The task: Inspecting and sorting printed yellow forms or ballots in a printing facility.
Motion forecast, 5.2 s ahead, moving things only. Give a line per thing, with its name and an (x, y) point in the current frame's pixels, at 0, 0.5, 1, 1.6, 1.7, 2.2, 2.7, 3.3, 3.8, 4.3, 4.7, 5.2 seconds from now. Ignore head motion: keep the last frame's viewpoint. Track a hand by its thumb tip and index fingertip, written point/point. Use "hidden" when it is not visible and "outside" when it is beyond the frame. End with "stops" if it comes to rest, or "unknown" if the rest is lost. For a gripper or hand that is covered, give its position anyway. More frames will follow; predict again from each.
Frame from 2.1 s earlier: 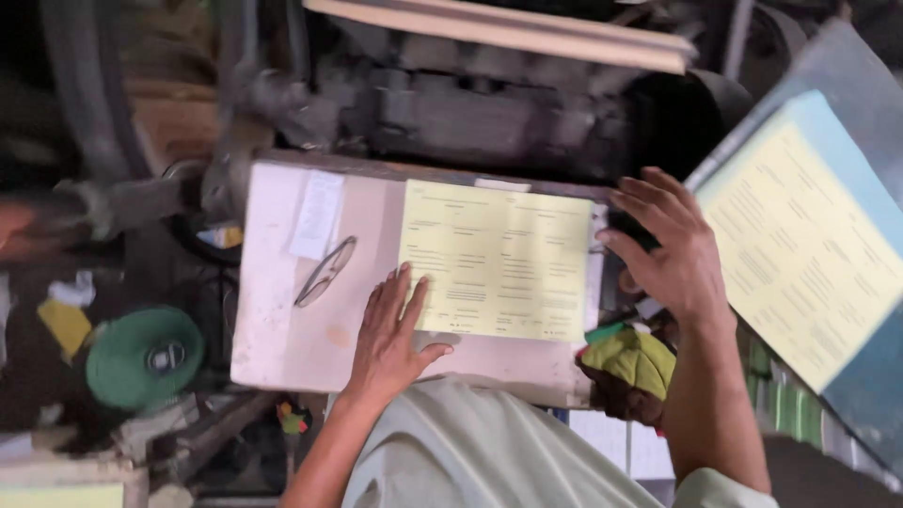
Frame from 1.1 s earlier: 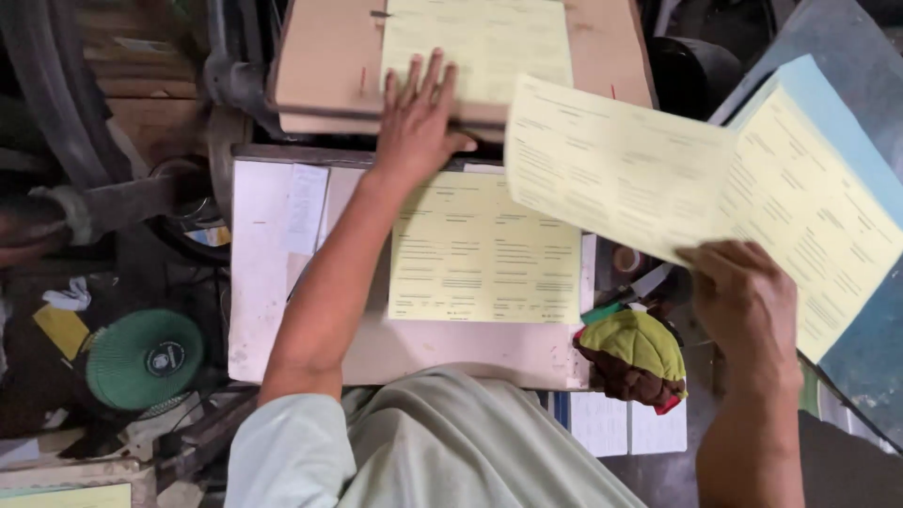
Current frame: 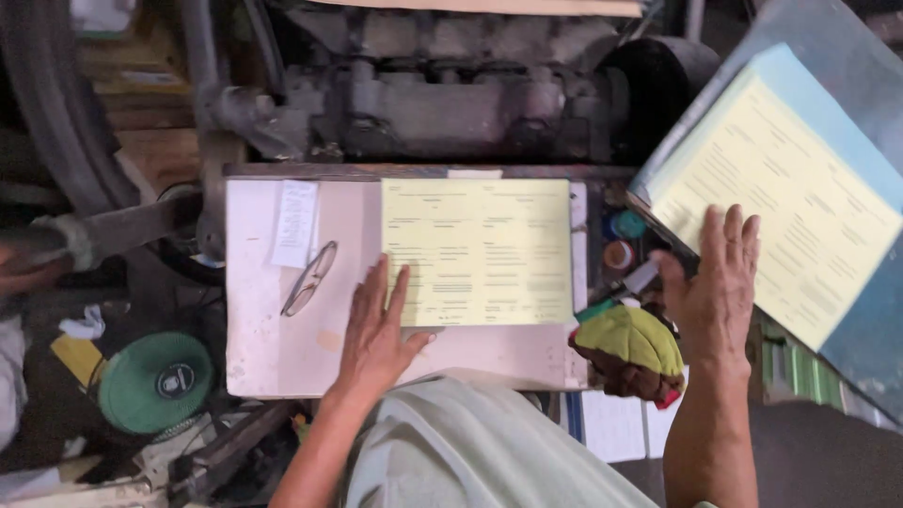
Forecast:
yellow printed form: hidden hidden (466, 60) (493, 247) (496, 241) (496, 241) (496, 241) hidden hidden hidden hidden hidden
yellow printed form: (779, 209) (776, 237) (556, 140) (473, 61) (483, 57) hidden hidden (452, 223) (471, 246) stops
yellow printed form: hidden hidden (739, 206) (739, 206) (739, 206) (750, 246) (658, 209) (471, 58) hidden hidden hidden (456, 161)
yellow printed form: hidden hidden hidden hidden hidden hidden hidden (721, 205) (721, 205) (702, 232) (640, 219) (474, 50)
left hand: (429, 336)/(402, 267) (697, 297)/(745, 264) (432, 161)/(407, 99) (427, 331)/(392, 268) (429, 329)/(392, 260) (459, 304)/(440, 235) (525, 222)/(532, 207) (369, 280)/(387, 263) (419, 330)/(388, 265) (421, 285)/(380, 223) (553, 238)/(562, 240) (375, 208)/(392, 195)
right hand: (659, 253)/(702, 208) (718, 292)/(711, 284) (644, 197)/(632, 194) (518, 117)/(524, 76) (517, 139)/(522, 90) (779, 324)/(790, 301) (729, 318)/(708, 308) (565, 91)/(559, 85) (565, 199)/(582, 159) (726, 315)/(737, 317) (695, 305)/(684, 303) (584, 92)/(584, 88)

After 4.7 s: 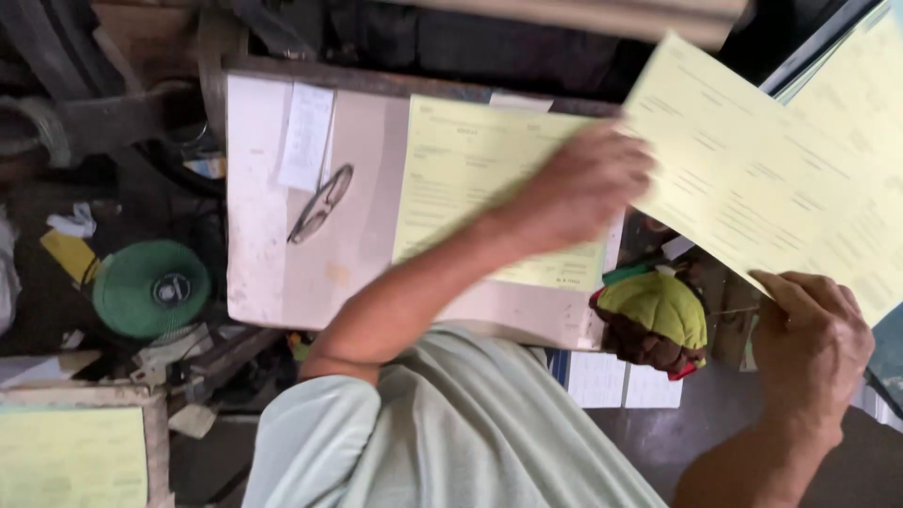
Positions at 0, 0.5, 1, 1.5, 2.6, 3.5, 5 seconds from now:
yellow printed form: hidden (524, 83) (535, 176) (535, 176) hidden hidden hidden
yellow printed form: (741, 176) outside hidden hidden (509, 158) (579, 174) hidden
yellow printed form: (861, 99) (861, 99) (861, 99) outside outside hidden (568, 182)
yellow printed form: hidden hidden hidden hidden outside (896, 210) hidden
left hand: (629, 187)/(638, 191) (425, 129)/(448, 115) (474, 280)/(448, 187) (595, 251)/(622, 179) (418, 243)/(429, 213) (667, 257)/(708, 203) (457, 275)/(442, 204)
right hand: (776, 280)/(763, 277) (692, 13)/(692, 8) (668, 48)/outside (817, 251)/(843, 227) outside (802, 255)/(808, 232) (691, 172)/(747, 112)

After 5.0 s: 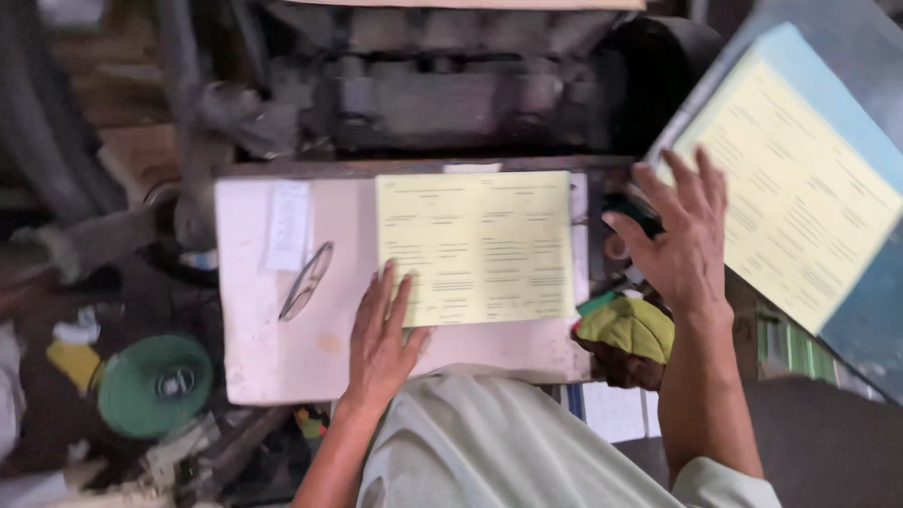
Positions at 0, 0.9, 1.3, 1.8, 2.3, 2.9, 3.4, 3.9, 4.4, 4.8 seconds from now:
yellow printed form: hidden (459, 57) (457, 183) (480, 260) (480, 260) (480, 260) hidden hidden hidden hidden
yellow printed form: (790, 190) (646, 183) (465, 61) (464, 54) (451, 81) (437, 111) (440, 250) (479, 267) stops
yellow printed form: hidden (774, 203) (774, 203) (774, 203) (784, 273) (607, 197) (434, 49) stops
yellow printed form: hidden hidden hidden hidden hidden (787, 196) (787, 196) (787, 196) (787, 231) (649, 191)
left hand: (433, 339)/(407, 280) (498, 169)/(486, 100) (385, 240)/(396, 223) (436, 352)/(397, 282) (476, 308)/(465, 249) (460, 165)/(433, 88) (366, 312)/(382, 294) (438, 349)/(406, 287) (647, 331)/(681, 274) (490, 181)/(482, 113)
right hand: (609, 220)/(635, 169) (731, 280)/(715, 280) (570, 99)/(564, 102) (537, 169)/(535, 124) (749, 291)/(765, 276) (694, 270)/(679, 269) (526, 78)/(517, 70) (619, 230)/(646, 185) (738, 288)/(738, 264) (733, 284)/(714, 284)

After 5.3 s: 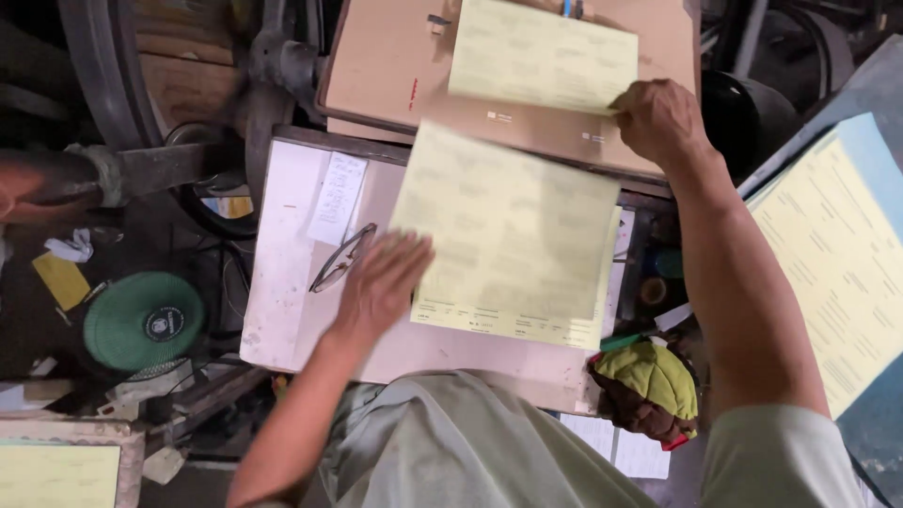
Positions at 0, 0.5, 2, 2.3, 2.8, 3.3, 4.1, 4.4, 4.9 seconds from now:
yellow printed form: (505, 226) (514, 259) hidden hidden hidden hidden hidden hidden hidden
yellow printed form: (543, 56) hidden (492, 245) (508, 255) (508, 255) (508, 255) hidden hidden hidden
yellow printed form: (835, 268) (835, 268) (537, 51) (540, 31) (540, 31) (540, 31) (497, 248) (504, 258) (504, 258)
yellow printed form: hidden hidden (823, 274) (823, 274) (845, 292) (760, 288) (532, 38) (532, 43) (533, 53)
yellow printed form: hidden hidden hidden hidden hidden (833, 261) (833, 261) (833, 261) (812, 316)
left hand: (413, 265)/(430, 251) (459, 345)/(438, 268) (398, 288)/(418, 276) (444, 339)/(418, 263) (489, 326)/(488, 249) (652, 304)/(645, 298) (410, 302)/(419, 269) (442, 336)/(418, 261) (596, 345)/(627, 289)
right hand: (619, 113)/(613, 108) (631, 242)/(653, 202) (611, 117)/(602, 110) (577, 164)/(586, 118) (756, 328)/(791, 312) (743, 371)/(737, 352) (583, 99)/(577, 84) (603, 210)/(622, 170) (725, 333)/(746, 318)

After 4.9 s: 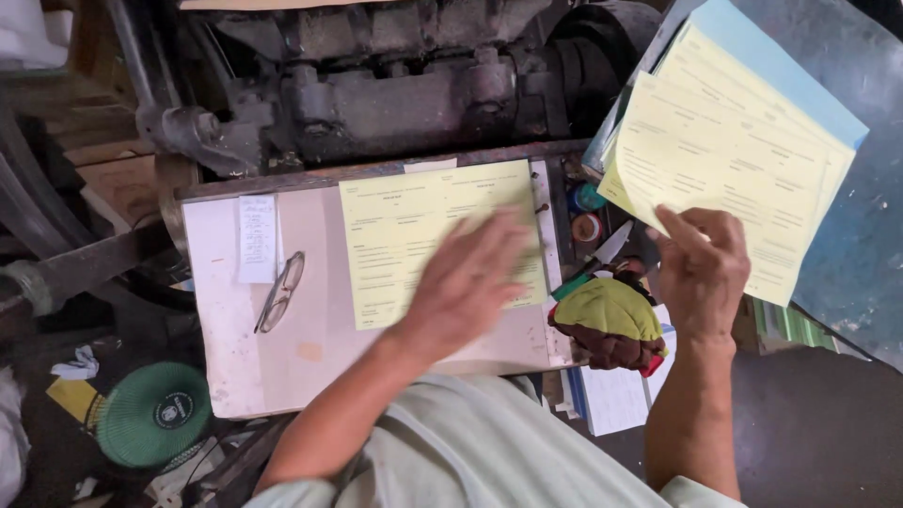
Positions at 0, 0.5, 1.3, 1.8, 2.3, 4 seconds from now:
yellow printed form: (376, 47) (373, 58) (445, 242) (445, 242) (445, 242) hidden
yellow printed form: (713, 183) (577, 141) (383, 21) hidden hidden (450, 238)
left hand: (529, 293)/(519, 230) (422, 144)/(386, 79) (402, 335)/(358, 279) (388, 302)/(362, 255) (384, 156)/(364, 105) outside
right hand: (657, 231)/(668, 209) (669, 211)/(650, 215) (450, 118)/(445, 73) (693, 268)/(787, 232) (729, 279)/(799, 256) (731, 247)/(789, 222)

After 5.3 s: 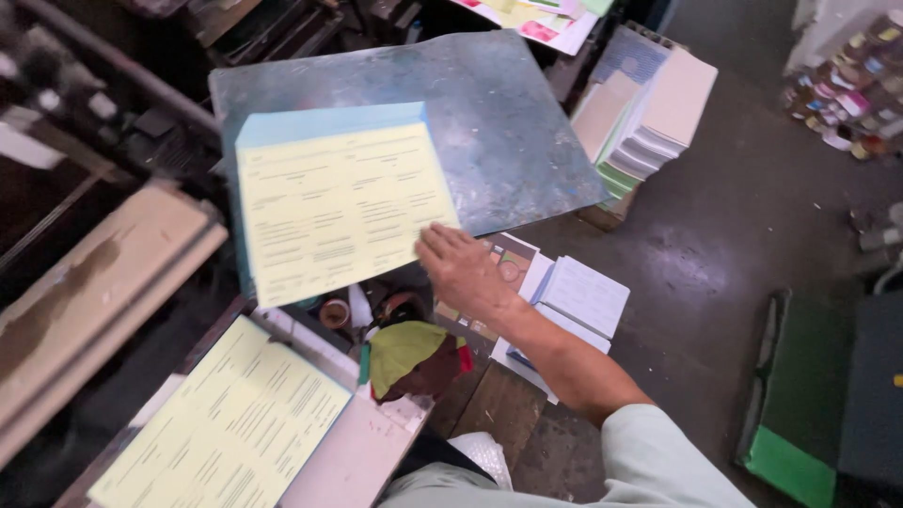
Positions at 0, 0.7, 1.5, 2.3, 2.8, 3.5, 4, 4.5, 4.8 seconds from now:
yellow printed form: (346, 212) (344, 199) (117, 345) hidden hidden (39, 375) (149, 497) (189, 454) (189, 454)
yellow printed form: hidden hidden (271, 241) (271, 241) (343, 217) (119, 359) (39, 362) hidden hidden
yellow printed form: hidden hidden hidden hidden hidden (256, 254) (256, 254) (256, 254) (302, 266)
left hand: (287, 486)/(215, 467) outside outside outside outside (100, 450)/(16, 448) outside outside outside
right hand: (437, 265)/(419, 240) (416, 260)/(410, 254) (127, 344)/(117, 353) (255, 364)/(215, 329) (429, 275)/(422, 265) (177, 348)/(170, 356) (100, 341)/(86, 348) (265, 325)/(243, 279) (314, 292)/(297, 278)

